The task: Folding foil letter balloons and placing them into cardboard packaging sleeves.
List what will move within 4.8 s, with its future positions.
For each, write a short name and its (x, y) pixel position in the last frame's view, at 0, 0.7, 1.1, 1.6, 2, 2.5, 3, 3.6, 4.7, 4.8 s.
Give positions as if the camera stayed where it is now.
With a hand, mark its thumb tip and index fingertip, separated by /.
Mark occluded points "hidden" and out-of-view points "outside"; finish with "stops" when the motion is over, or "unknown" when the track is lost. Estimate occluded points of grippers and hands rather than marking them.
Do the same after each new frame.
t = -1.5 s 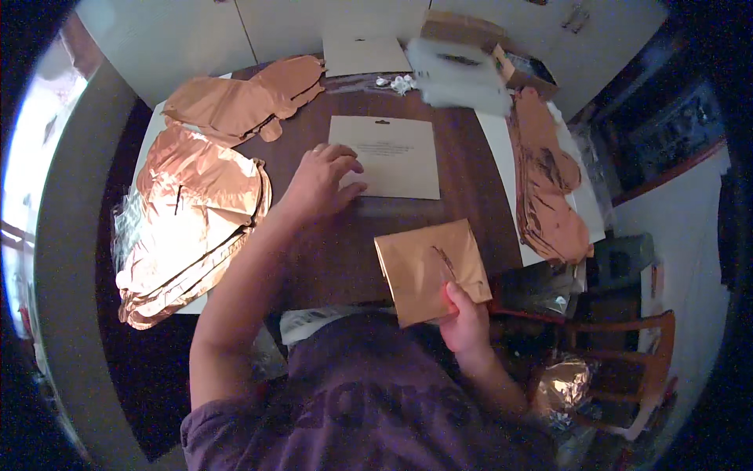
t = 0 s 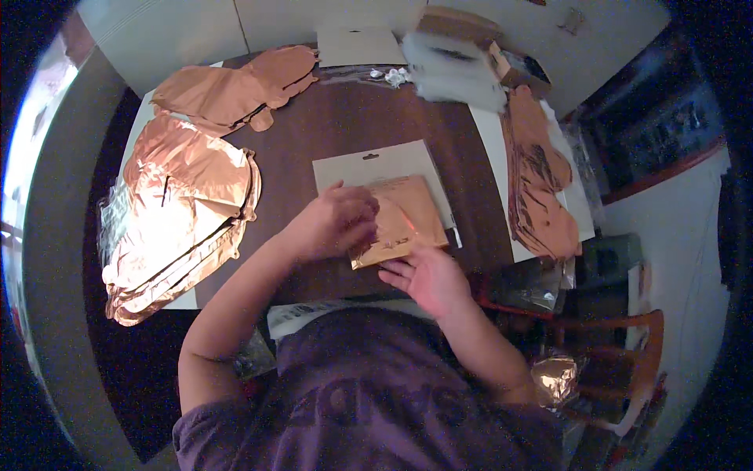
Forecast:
folded rose-gold foil balloon bundle: (397, 220) (377, 213) (375, 209) (372, 201) (368, 205) (368, 205) (368, 205) (368, 205) (377, 226) (375, 226)
clear packaging sleeve with white card: (380, 200) (377, 204) (374, 202) (375, 194) (369, 197) (369, 197) (373, 195) (374, 198) (381, 218) (379, 218)
thin clear plastic straw: hidden hidden hidden hidden hidden (381, 122) (410, 246) hidden hidden hidden
left hand: (371, 229)/(368, 221) (364, 257)/(364, 227) (361, 254)/(365, 231) (351, 249)/(360, 226) (379, 250)/(390, 225) (376, 257)/(388, 232) (384, 240)/(384, 229) (385, 244)/(385, 235) (413, 297)/(425, 266) (415, 299)/(426, 266)
right hand: (416, 235)/(399, 230) (425, 251)/(428, 239) (421, 242)/(420, 225) (421, 240)/(421, 227) (417, 144)/(419, 140) (398, 127)/(401, 124) (434, 266)/(437, 260) (426, 246)/(429, 217) (447, 286)/(452, 271) (447, 287)/(453, 272)

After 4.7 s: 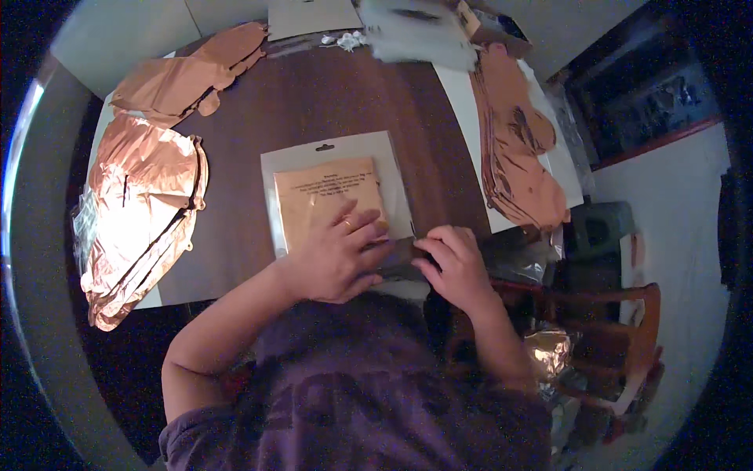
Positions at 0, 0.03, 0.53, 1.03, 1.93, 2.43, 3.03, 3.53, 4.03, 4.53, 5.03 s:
folded rose-gold foil balloon bundle: (331, 203) (329, 202) (329, 204) (329, 205) (323, 213) (323, 213) (323, 213) (323, 213) (324, 212) (326, 211) (328, 233)
clear packaging sleeve with white card: (335, 193) (334, 193) (333, 196) (334, 197) (325, 205) (325, 205) (325, 205) (325, 205) (326, 203) (327, 204) (330, 223)
left hand: (376, 278)/(387, 243) (378, 280)/(389, 243) (382, 280)/(398, 243) (380, 283)/(397, 245) (203, 331)/(201, 330) (200, 339)/(198, 338) (201, 345)/(197, 343) (249, 334)/(232, 323) (320, 282)/(319, 243) (312, 299)/(314, 263) (292, 279)/(286, 280)
right hand: (415, 263)/(420, 247) (416, 264)/(421, 248) (418, 269)/(422, 251) (408, 288)/(415, 282) (403, 276)/(412, 266) (407, 276)/(417, 268) (419, 275)/(428, 265) (388, 249)/(386, 210) (389, 242)/(388, 216) (405, 273)/(401, 231) (393, 255)/(403, 248)

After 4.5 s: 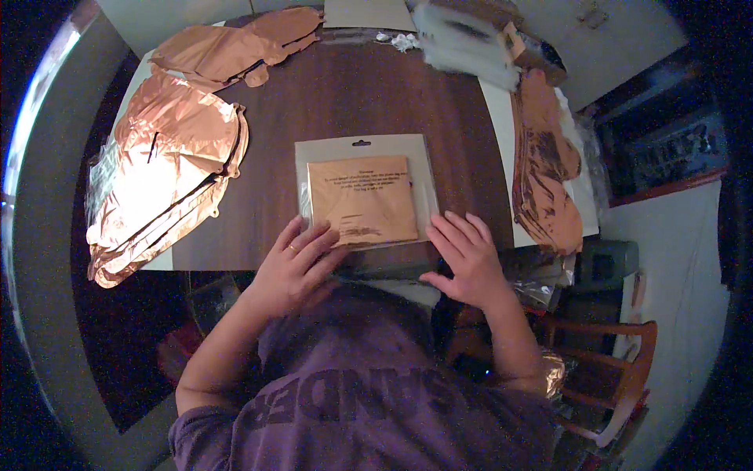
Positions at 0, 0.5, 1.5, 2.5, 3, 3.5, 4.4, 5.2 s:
folded rose-gold foil balloon bundle: (362, 200) (362, 222) (432, 302) hidden hidden hidden hidden hidden
clear packaging sleeve with white card: (365, 193) (365, 212) (439, 292) hidden hidden hidden hidden hidden
rose-gold foil letter A balloon: hidden hidden hidden (174, 166) (174, 166) (171, 158) (232, 157) (360, 161)
left hand: (333, 286)/(342, 250) (315, 263)/(311, 262) (368, 333)/(406, 317) outside (181, 444)/outside (156, 196)/(151, 194) (194, 144)/(182, 123) (289, 177)/(287, 161)
right hand: (427, 274)/(432, 231) (420, 254)/(431, 248) (505, 271)/(485, 255) (558, 265)/(561, 264) (399, 187)/(406, 181) (214, 162)/(220, 153) (299, 164)/(287, 166) (403, 196)/(399, 152)

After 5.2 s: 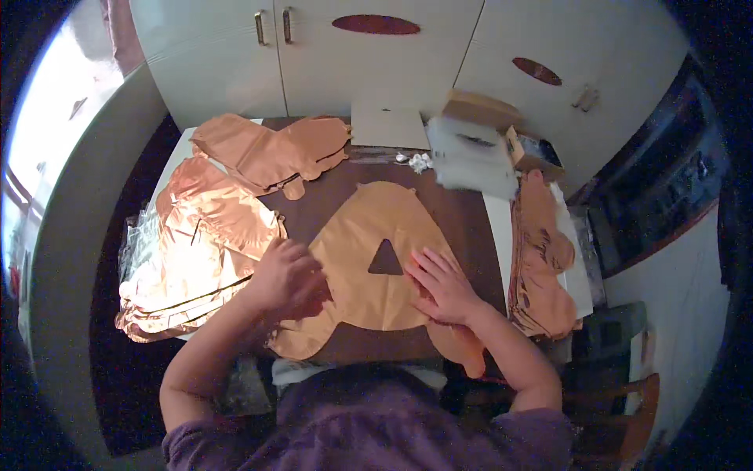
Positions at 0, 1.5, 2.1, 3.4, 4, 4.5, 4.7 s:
rose-gold foil letter A balloon: (379, 271) (328, 279) stops
long rose-gold foil balloon: (540, 253) (615, 308) (551, 190) (397, 269) stops
left hand: (321, 284)/(320, 270) (523, 279)/(528, 244) (406, 267)/(409, 235) (285, 220)/(285, 206) (306, 179)/(311, 163) (305, 153)/(307, 148) (293, 169)/(288, 162)
right hand: (414, 301)/(412, 264) (647, 307)/(647, 299) (531, 190)/(528, 191) (329, 187)/(324, 172) (320, 166)/(319, 163) (328, 178)/(326, 176) (323, 166)/(323, 165)

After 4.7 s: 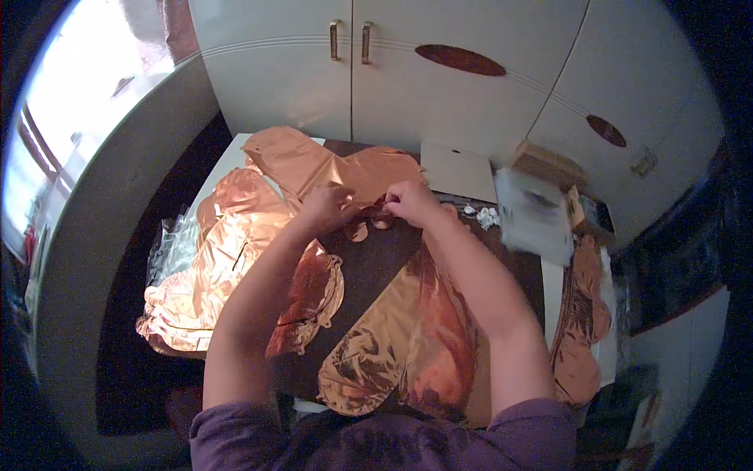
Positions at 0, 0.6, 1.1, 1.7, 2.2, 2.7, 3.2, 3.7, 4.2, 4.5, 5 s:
wide rose-gold foil balloon with tab: (332, 172) (327, 171) (262, 13) (427, 202) (482, 227) (467, 338) (463, 340) stops
left hand: (355, 202)/(349, 193) (354, 189)/(347, 190) (251, 5)/(250, 2) (405, 205)/(414, 189) (412, 368)/(428, 333) (401, 363)/(419, 333) (404, 348)/(413, 322) (407, 370)/(420, 344) (426, 374)/(438, 352) (429, 376)/(442, 350) (449, 372)/(461, 362)
right hand: (387, 205)/(387, 203) (366, 206)/(374, 195) (369, 216)/(385, 193) (437, 200)/(445, 173) (561, 285)/(567, 268) (477, 407)/(477, 396) (467, 416)/(468, 403) (467, 420)/(469, 410) (465, 443)/(473, 433) (482, 415)/(472, 415) (492, 409)/(486, 407)

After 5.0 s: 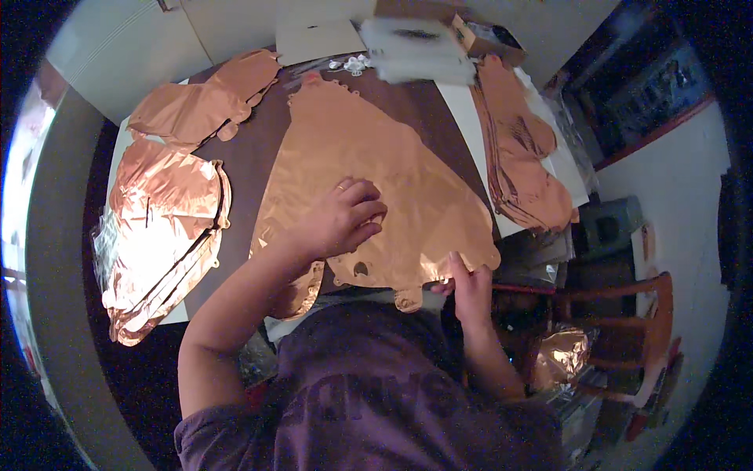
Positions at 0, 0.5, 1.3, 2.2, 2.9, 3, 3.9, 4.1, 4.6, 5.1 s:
wide rose-gold foil balloon with tab: (374, 188) (371, 189) (368, 186) (361, 182) (358, 181) (358, 182) (357, 185) (358, 184) (358, 184) (350, 182)
left hand: (375, 227)/(382, 211) (371, 223)/(385, 197) (373, 228)/(387, 199) (365, 234)/(388, 200) (350, 241)/(393, 196) (356, 234)/(388, 194) (383, 236)/(399, 208) (382, 235)/(397, 208) (376, 231)/(386, 201) (376, 233)/(386, 201)
right hand: (448, 255)/(443, 256) (447, 250)/(444, 253) (442, 252)/(449, 253) (417, 236)/(414, 205) (406, 248)/(402, 208) (405, 248)/(401, 208) (422, 296)/(414, 258) (426, 287)/(415, 260) (429, 280)/(415, 258) (400, 134)/(418, 120)

